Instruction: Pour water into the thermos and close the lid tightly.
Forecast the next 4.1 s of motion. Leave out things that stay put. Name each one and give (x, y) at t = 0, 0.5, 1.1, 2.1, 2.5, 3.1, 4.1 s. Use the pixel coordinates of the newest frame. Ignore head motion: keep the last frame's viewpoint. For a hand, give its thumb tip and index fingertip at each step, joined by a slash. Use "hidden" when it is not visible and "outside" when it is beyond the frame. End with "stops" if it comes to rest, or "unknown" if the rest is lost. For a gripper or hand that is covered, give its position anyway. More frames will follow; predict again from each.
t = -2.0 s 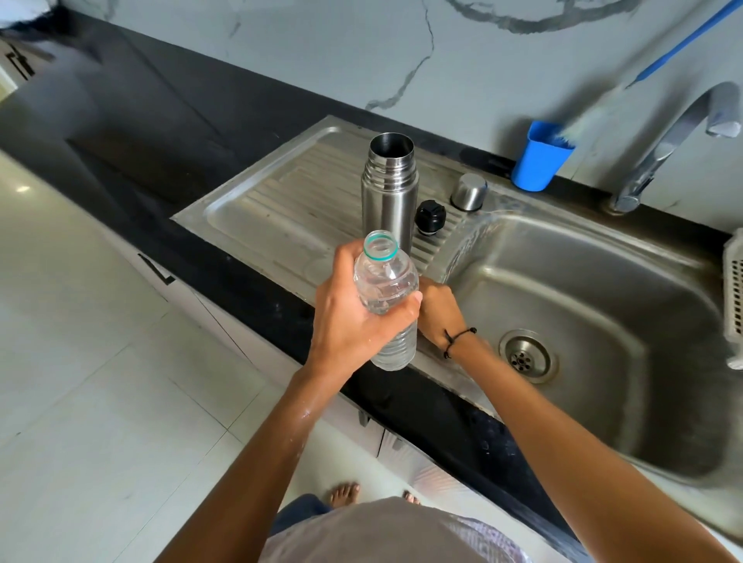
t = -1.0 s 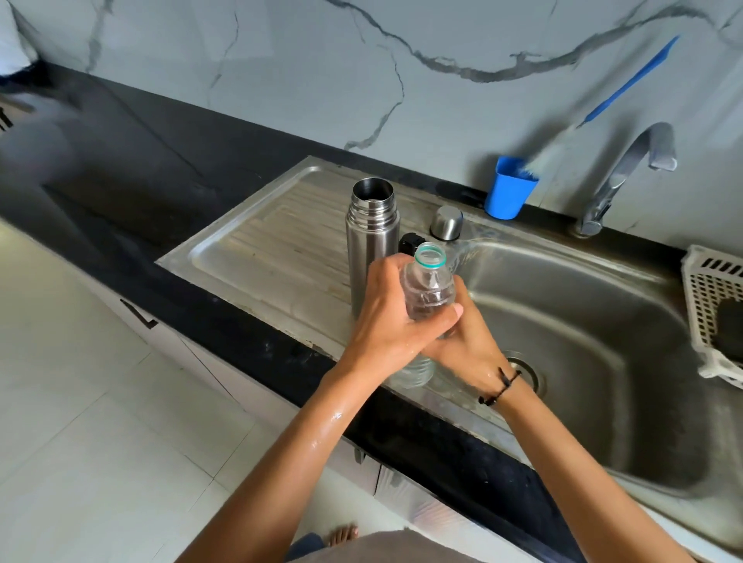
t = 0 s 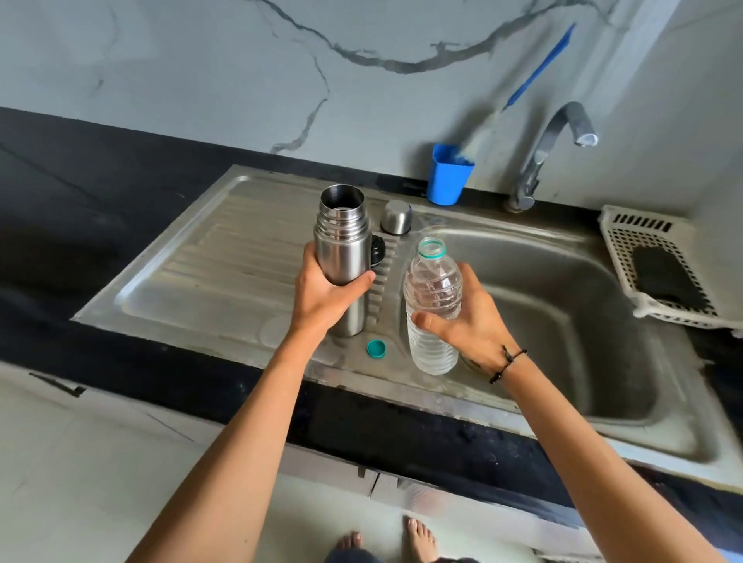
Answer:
clear plastic water bottle: (433, 306) (594, 272) (630, 254) (604, 253) (607, 253) (612, 255) (620, 258)
stainless steel thermos: (344, 259) (469, 248) (512, 259) (490, 271) (490, 271) (491, 277) (492, 286)
left hand: (372, 277)/(335, 246) (494, 268)/(455, 234) (532, 285)/(493, 248) (508, 291)/(473, 253) (508, 291)/(473, 253) (511, 297)/(474, 262) (509, 307)/(474, 270)
right hand: (411, 318)/(433, 276) (573, 276)/(592, 235) (603, 263)/(610, 213) (582, 265)/(579, 216) (583, 267)/(579, 216) (590, 269)/(581, 217) (596, 275)/(586, 224)

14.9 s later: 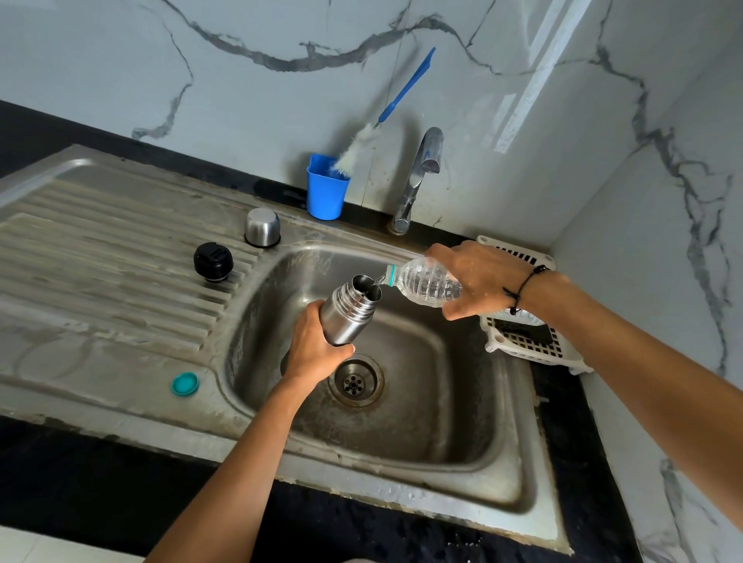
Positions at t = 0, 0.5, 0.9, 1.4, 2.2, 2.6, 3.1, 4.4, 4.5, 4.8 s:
clear plastic water bottle: (463, 288) (462, 288) (462, 286) (461, 286) (461, 284) (462, 283) (460, 280) (461, 268) (461, 266) (460, 262)
right hand: (434, 309)/(423, 252) (434, 306)/(424, 252) (435, 305)/(425, 251) (434, 306)/(423, 252) (434, 301)/(424, 251) (432, 303)/(421, 251) (430, 299)/(418, 246) (423, 293)/(403, 238) (422, 291)/(402, 235) (423, 287)/(399, 232)

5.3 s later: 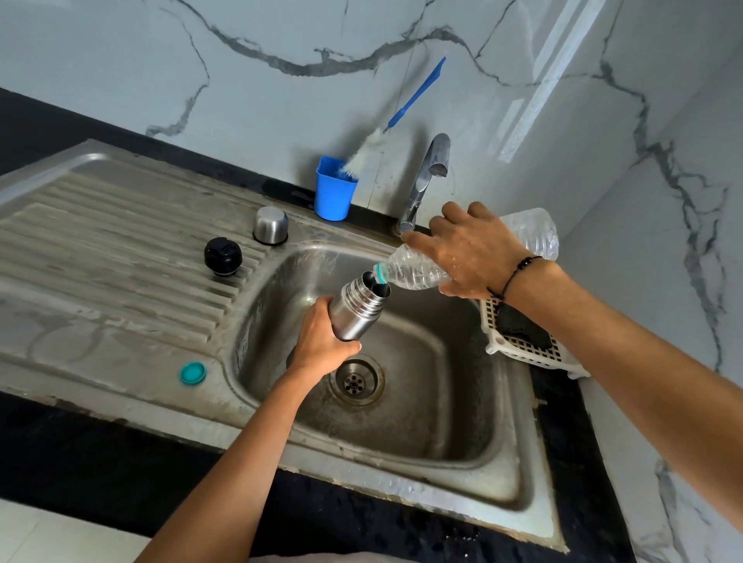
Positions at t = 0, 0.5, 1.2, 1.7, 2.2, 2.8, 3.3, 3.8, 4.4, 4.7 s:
clear plastic water bottle: (463, 253) (460, 247) (387, 267) (303, 251) (261, 274) (262, 284) (253, 300) (276, 334) (308, 366) (307, 368)
stainless steel thermos: (349, 317) (347, 314) (295, 274) (144, 237) (80, 281) (96, 293) (92, 294) stops
left hand: (360, 346)/(338, 302) (361, 344)/(336, 300) (326, 288)/(282, 252) (194, 253)/(117, 213) (135, 285)/(55, 259) (148, 299)/(71, 269) (138, 304)/(33, 268) (181, 349)/(176, 348) (188, 369)/(192, 354) (198, 371)/(190, 361)
right hand: (430, 276)/(401, 223) (429, 267)/(392, 222) (350, 264)/(376, 210) (261, 246)/(287, 192) (215, 277)/(238, 218) (215, 287)/(244, 227) (205, 304)/(233, 241) (236, 344)/(262, 281) (274, 378)/(294, 313) (271, 381)/(292, 315)

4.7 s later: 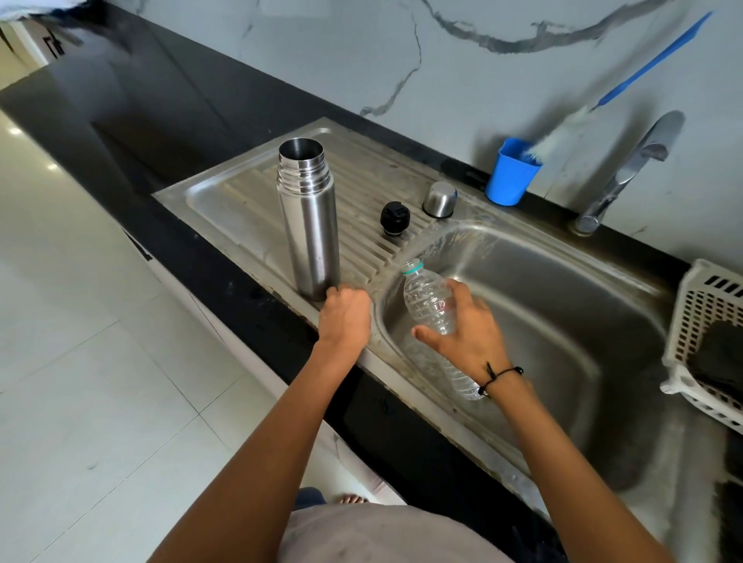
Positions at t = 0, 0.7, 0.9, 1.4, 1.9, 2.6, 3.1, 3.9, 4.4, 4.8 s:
clear plastic water bottle: (442, 326) (462, 315) (472, 317) (489, 329) (504, 335) (473, 224) (480, 104) (479, 121) (473, 117) (473, 117)
teal bottle cap: hidden (441, 240) (454, 242) (481, 252) (477, 266) (483, 153) (499, 43) (496, 67) (491, 63) (491, 63)
left hand: (356, 301)/(353, 293) (434, 238)/(436, 228) (447, 244)/(449, 238) (463, 256)/(478, 247) (460, 265)/(468, 254) (439, 157)/(447, 142) (453, 127)/(465, 117) (450, 153)/(463, 139) (427, 178)/(437, 168) (398, 227)/(407, 212)
right hand: (410, 326)/(441, 277) (427, 308)/(465, 264) (436, 306)/(477, 262) (457, 329)/(473, 284) (465, 336)/(476, 272) (455, 236)/(473, 192) (466, 106)/(501, 77) (472, 116)/(511, 84) (440, 165)/(450, 146) (389, 234)/(390, 202)

